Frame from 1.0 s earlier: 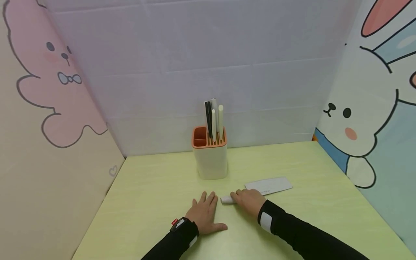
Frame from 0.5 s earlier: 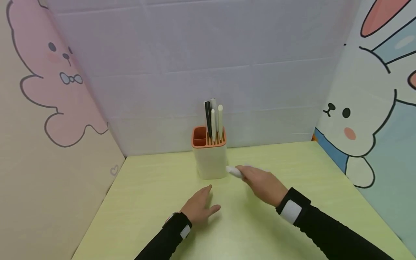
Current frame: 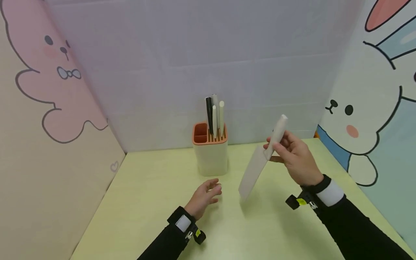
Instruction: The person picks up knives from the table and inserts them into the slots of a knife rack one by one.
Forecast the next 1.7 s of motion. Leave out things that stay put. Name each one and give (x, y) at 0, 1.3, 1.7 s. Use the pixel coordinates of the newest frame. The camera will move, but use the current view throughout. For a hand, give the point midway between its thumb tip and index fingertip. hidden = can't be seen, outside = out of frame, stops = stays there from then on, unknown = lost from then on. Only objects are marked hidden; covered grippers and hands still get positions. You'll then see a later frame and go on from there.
white cleaver knife: (261, 157) (260, 153) (263, 130)
left hand: (220, 183) (242, 196) (223, 176)
right hand: (271, 138) (265, 134) (266, 112)

